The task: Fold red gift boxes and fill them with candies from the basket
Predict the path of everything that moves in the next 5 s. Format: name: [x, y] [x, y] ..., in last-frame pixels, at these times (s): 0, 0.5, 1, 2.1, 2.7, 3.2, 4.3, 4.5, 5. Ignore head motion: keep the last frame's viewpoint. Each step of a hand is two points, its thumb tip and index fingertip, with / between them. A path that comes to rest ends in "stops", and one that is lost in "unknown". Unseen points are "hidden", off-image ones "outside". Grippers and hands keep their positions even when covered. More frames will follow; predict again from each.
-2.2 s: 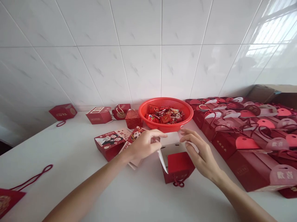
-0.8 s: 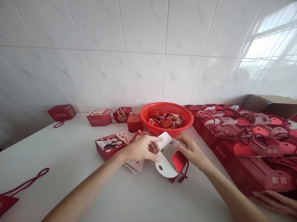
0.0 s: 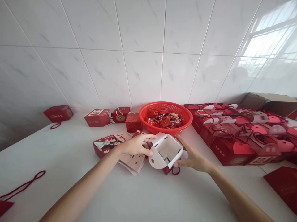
red gift box with cord handle: [167, 153] [165, 150] [165, 150] [164, 144] stops
handful of wrapped candies: hidden hidden hidden hidden hidden [169, 113] [170, 104] [173, 106] [177, 106]
left hand: [154, 156]/[158, 137] [153, 150]/[154, 137] [154, 141]/[154, 137] [169, 131]/[174, 126] [167, 125]/[168, 122] [168, 116]/[169, 115] [170, 107]/[169, 102] [173, 109]/[172, 106] [176, 110]/[177, 107]
right hand: [173, 165]/[174, 132] [175, 163]/[176, 132] [184, 161]/[177, 132] [177, 106]/[177, 106] [174, 111]/[174, 110] [172, 113]/[171, 111] [175, 110]/[177, 109] [174, 109]/[176, 109] [177, 104]/[176, 105]

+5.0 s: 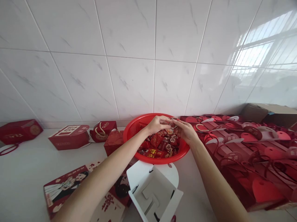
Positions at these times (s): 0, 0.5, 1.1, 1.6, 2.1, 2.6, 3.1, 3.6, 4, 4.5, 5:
handful of wrapped candies: [173, 123] [177, 122] [182, 123] [181, 123] stops
left hand: [172, 128]/[174, 124] [173, 125]/[172, 126] [171, 139]/[174, 140] [162, 128]/[160, 126] [157, 124]/[156, 124] [168, 145]/[165, 146] [163, 149]/[166, 143] [169, 135]/[167, 140] [167, 141]/[171, 140] [164, 147]/[168, 146] [164, 134]/[169, 131]
right hand: [173, 121]/[172, 121] [175, 119]/[176, 121] [182, 117]/[182, 118] [179, 119]/[179, 119] stops

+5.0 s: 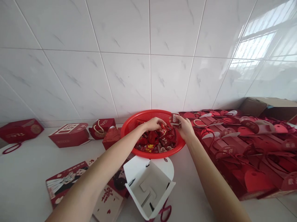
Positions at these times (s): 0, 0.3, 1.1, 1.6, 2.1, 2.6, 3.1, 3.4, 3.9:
handful of wrapped candies: [175, 120] [175, 120] [170, 119] [173, 122] [173, 122] [172, 122] [170, 123] [167, 122] [162, 127]
left hand: [161, 130]/[167, 127] [162, 127]/[166, 124] [163, 115]/[166, 114] [161, 138]/[165, 136] [156, 145]/[163, 142] [162, 131]/[164, 133] [163, 123]/[166, 124] [164, 117]/[167, 115] [153, 155]/[158, 145]
right hand: [173, 115]/[177, 116] [173, 115]/[176, 116] [169, 119]/[173, 118] [172, 117]/[175, 117] [171, 117]/[176, 117] [172, 117]/[177, 117] [172, 117]/[175, 117] [171, 116]/[174, 116] [159, 125]/[158, 125]

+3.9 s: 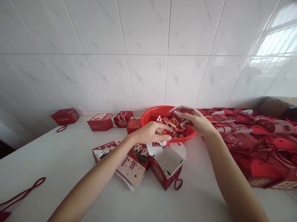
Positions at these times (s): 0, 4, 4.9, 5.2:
red gift box with cord handle: [168, 165] [171, 179] [171, 170] [171, 167]
handful of wrapped candies: [179, 115] [167, 178] hidden hidden
left hand: [170, 137]/[173, 131] [155, 170]/[170, 152] [180, 175]/[174, 155] [180, 172]/[171, 157]
right hand: [176, 114]/[175, 114] [181, 174]/[180, 164] [175, 159]/[168, 156] [175, 159]/[166, 154]

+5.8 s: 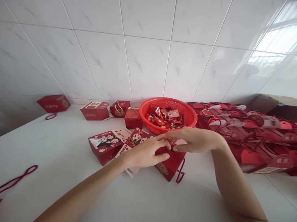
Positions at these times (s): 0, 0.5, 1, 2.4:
red gift box with cord handle: [170, 160] [168, 160] [167, 162] [172, 173]
left hand: [169, 155]/[170, 154] [171, 155]/[167, 148] [171, 155]/[166, 151] [187, 186]/[191, 135]
right hand: [174, 148]/[163, 145] [183, 151]/[185, 153] [182, 162]/[182, 162] [179, 145]/[175, 134]

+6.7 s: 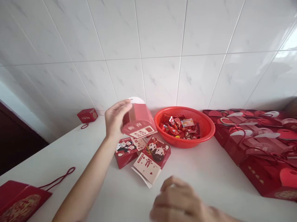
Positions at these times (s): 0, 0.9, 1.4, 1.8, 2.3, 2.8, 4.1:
pinkish-red gift box with white label: [138, 120] [185, 163] [186, 169] [184, 170] [187, 167] [190, 157] [183, 155]
left hand: [131, 105]/[130, 103] [171, 158]/[186, 142] [166, 170]/[180, 151] [167, 176]/[175, 153] [166, 179]/[175, 150] [172, 163]/[174, 150] unknown

